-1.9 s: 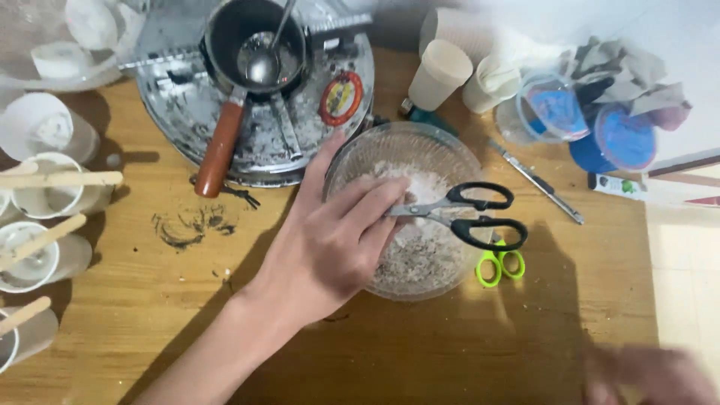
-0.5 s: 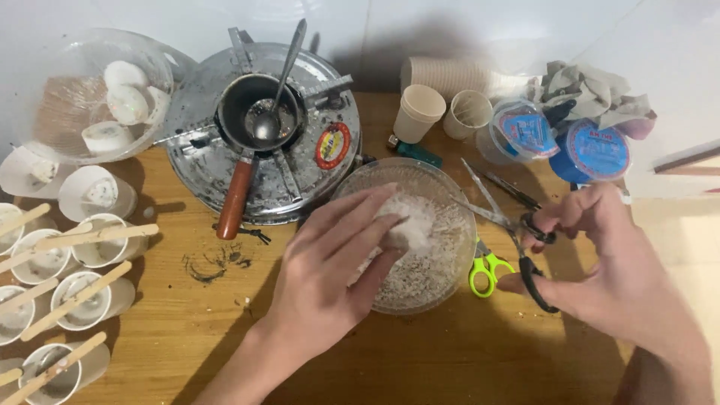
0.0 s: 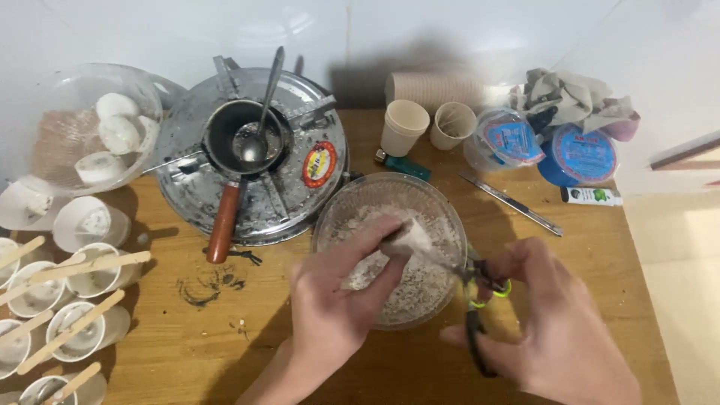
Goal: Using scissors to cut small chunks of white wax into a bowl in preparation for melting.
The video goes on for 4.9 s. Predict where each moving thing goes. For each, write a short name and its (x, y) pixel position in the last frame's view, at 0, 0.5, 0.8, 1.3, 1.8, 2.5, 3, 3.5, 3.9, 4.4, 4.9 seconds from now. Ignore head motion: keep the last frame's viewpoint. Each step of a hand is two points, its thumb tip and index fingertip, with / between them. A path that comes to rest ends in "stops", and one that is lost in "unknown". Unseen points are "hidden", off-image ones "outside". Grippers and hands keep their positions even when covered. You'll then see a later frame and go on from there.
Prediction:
black-handled scissors: (464, 276) (450, 289) (446, 295) (444, 298) (437, 299) (443, 292) (438, 294) (442, 291) (451, 278) (448, 277) (456, 294)
white wax chunk: (407, 240) (408, 246) (402, 245) (391, 245) (402, 254) (395, 251) (395, 249) (398, 253) (399, 261) (395, 260) (393, 268)
left hand: (403, 258)/(392, 218) (396, 261)/(396, 234) (390, 258)/(388, 231) (387, 258)/(383, 234) (389, 268)/(386, 246) (388, 260)/(383, 239) (379, 260)/(377, 238) (385, 263)/(387, 236) (391, 278)/(387, 254) (383, 272)/(381, 244) (379, 275)/(378, 252)
right hand: (442, 338)/(484, 286) (435, 338)/(492, 306) (431, 339)/(492, 312) (433, 332)/(488, 310) (408, 357)/(482, 323) (413, 331)/(492, 332) (407, 329)/(488, 326) (407, 349)/(484, 314) (437, 340)/(488, 292) (432, 327)/(489, 291) (441, 329)/(509, 307)

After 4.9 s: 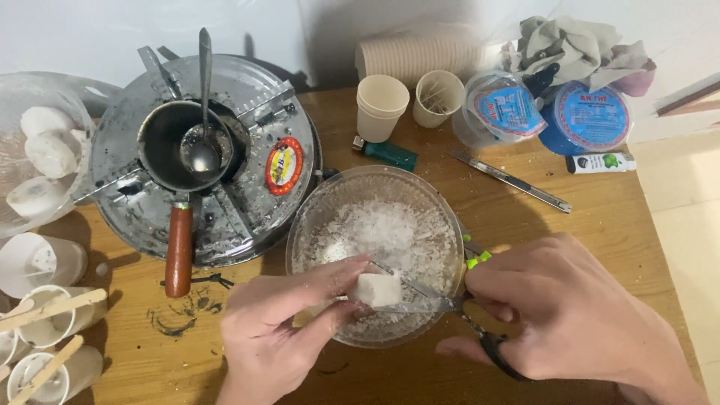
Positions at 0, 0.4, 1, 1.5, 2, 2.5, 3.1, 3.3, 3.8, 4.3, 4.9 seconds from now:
left hand: (363, 300)/(359, 274) (355, 296)/(349, 256) (362, 300)/(357, 262) (364, 304)/(357, 270) (365, 304)/(360, 269) (364, 304)/(356, 270) (367, 302)/(359, 265) (374, 304)/(367, 273) (370, 294)/(359, 269) stops
right hand: (441, 346)/(516, 319) (436, 355)/(515, 317) (437, 351)/(515, 322) (433, 361)/(515, 327) (425, 369)/(505, 330) (427, 375)/(503, 332) (425, 365)/(502, 331) (417, 365)/(499, 331) (416, 357)/(490, 334) (418, 354)/(499, 337) (416, 356)/(507, 338)

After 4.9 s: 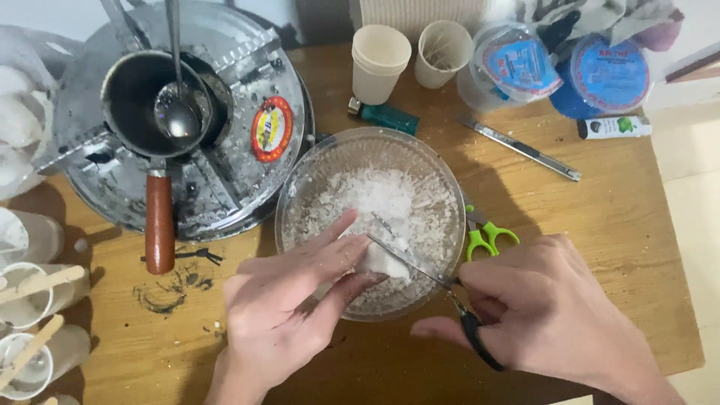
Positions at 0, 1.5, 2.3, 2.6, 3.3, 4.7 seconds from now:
black-handled scissors: (447, 286) (437, 283) (435, 284) (437, 285) (434, 281) (437, 256)
white wax chunk: (384, 260) (381, 253) (379, 254) (370, 257) (371, 254) (375, 242)
left hand: (370, 272)/(359, 246) (365, 266)/(356, 231) (363, 269)/(362, 236) (353, 271)/(348, 241) (352, 265)/(348, 239) (381, 270)/(381, 229)
right hand: (417, 333)/(513, 315) (403, 347)/(489, 311) (402, 329)/(484, 307) (403, 326)/(486, 311) (403, 326)/(487, 308) (405, 283)/(493, 268)

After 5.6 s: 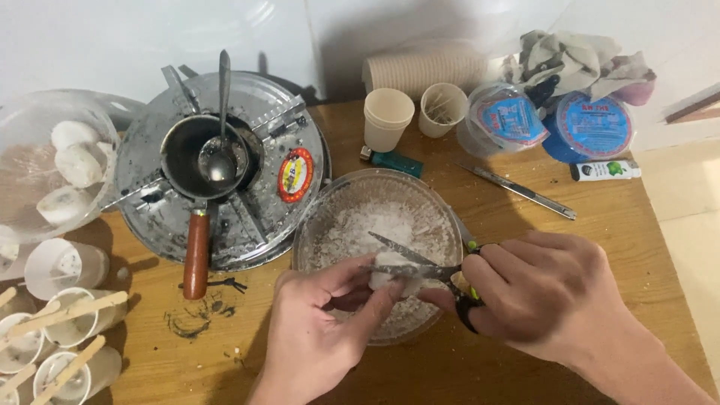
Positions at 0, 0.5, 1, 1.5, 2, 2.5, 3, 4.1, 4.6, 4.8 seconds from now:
black-handled scissors: (443, 273) (438, 272) (435, 268) (435, 269) (430, 271) (461, 268) (443, 289) (437, 292) stops
white wax chunk: (391, 271) (390, 270) (382, 270) (377, 268) (383, 273) (381, 255) (386, 256) (374, 255) stops
left hand: (402, 285)/(399, 272) (400, 287)/(395, 279) (393, 281)/(390, 273) (392, 274)/(350, 318) (398, 281)/(386, 306) (384, 273)/(375, 244) (377, 276)/(369, 241) (366, 268)/(355, 239) stops
right hand: (423, 280)/(505, 297) (410, 289)/(494, 291) (412, 287)/(498, 294) (417, 281)/(497, 298) (406, 284)/(491, 303) (433, 322)/(525, 303) (409, 339)/(492, 321) (412, 325)/(487, 319) (398, 332)/(489, 323) (412, 322)/(492, 320)

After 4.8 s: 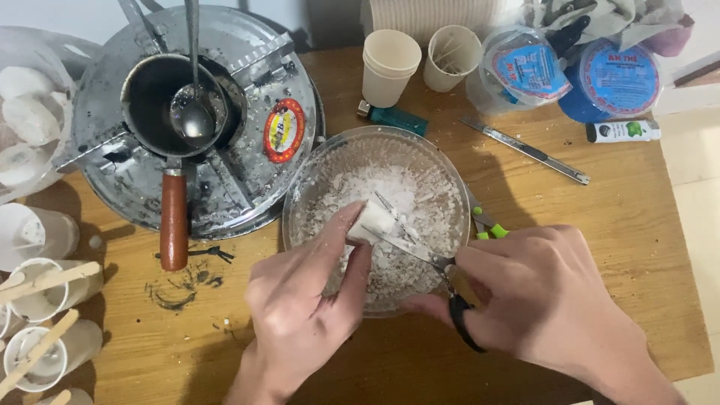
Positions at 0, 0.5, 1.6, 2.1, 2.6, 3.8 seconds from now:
black-handled scissors: (439, 263) (438, 265) (437, 267) (440, 267) (439, 264) (447, 249)
white wax chunk: (372, 222) (374, 224) (374, 222) (370, 222) (367, 220) (352, 216)
left hand: (363, 241)/(351, 208) (364, 241)/(353, 208) (367, 244)/(350, 209) (362, 243)/(347, 206) (359, 236)/(345, 204) (351, 246)/(330, 204)
right hand: (413, 296)/(501, 294) (410, 295)/(497, 295) (399, 311)/(493, 303) (401, 315)/(490, 303) (409, 303)/(491, 301) (440, 290)/(480, 250)

